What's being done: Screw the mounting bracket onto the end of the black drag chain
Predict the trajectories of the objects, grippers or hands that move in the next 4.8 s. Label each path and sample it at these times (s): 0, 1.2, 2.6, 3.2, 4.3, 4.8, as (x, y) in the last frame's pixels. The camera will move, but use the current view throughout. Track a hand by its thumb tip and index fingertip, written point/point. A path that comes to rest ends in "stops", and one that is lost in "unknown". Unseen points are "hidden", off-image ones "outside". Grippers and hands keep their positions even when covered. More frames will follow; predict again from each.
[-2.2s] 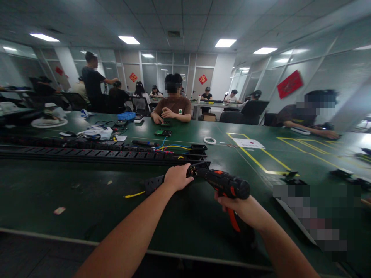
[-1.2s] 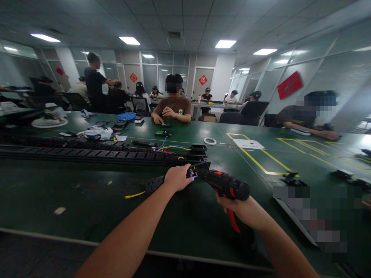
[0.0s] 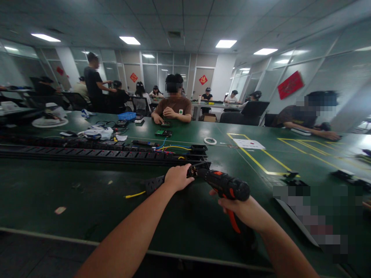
right hand: (219, 201)/(214, 195) (219, 200)/(219, 201) (220, 198)/(217, 194) (220, 197)/(218, 197) (220, 197)/(218, 198) (220, 196)/(217, 195)

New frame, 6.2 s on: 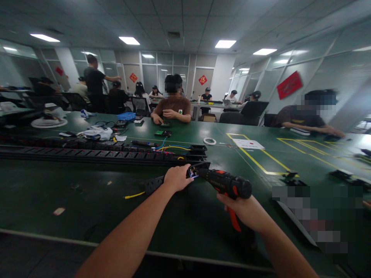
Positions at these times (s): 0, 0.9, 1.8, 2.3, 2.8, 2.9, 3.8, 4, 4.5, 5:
right hand: (219, 195)/(221, 201) (218, 195)/(217, 197) (219, 196)/(216, 193) (219, 195)/(219, 198) (217, 194)/(219, 199) (217, 194)/(218, 197) (217, 194)/(218, 196) (217, 193)/(218, 195) (217, 195)/(218, 198) (218, 195)/(221, 201)

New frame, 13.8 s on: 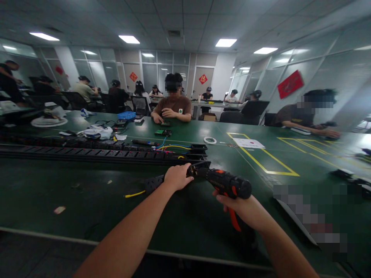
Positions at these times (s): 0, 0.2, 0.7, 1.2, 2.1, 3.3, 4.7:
right hand: (218, 196)/(216, 193) (218, 196)/(216, 194) (218, 195)/(218, 196) (218, 196)/(219, 198) (217, 196)/(220, 200) (219, 197)/(217, 195) (217, 195)/(219, 198)

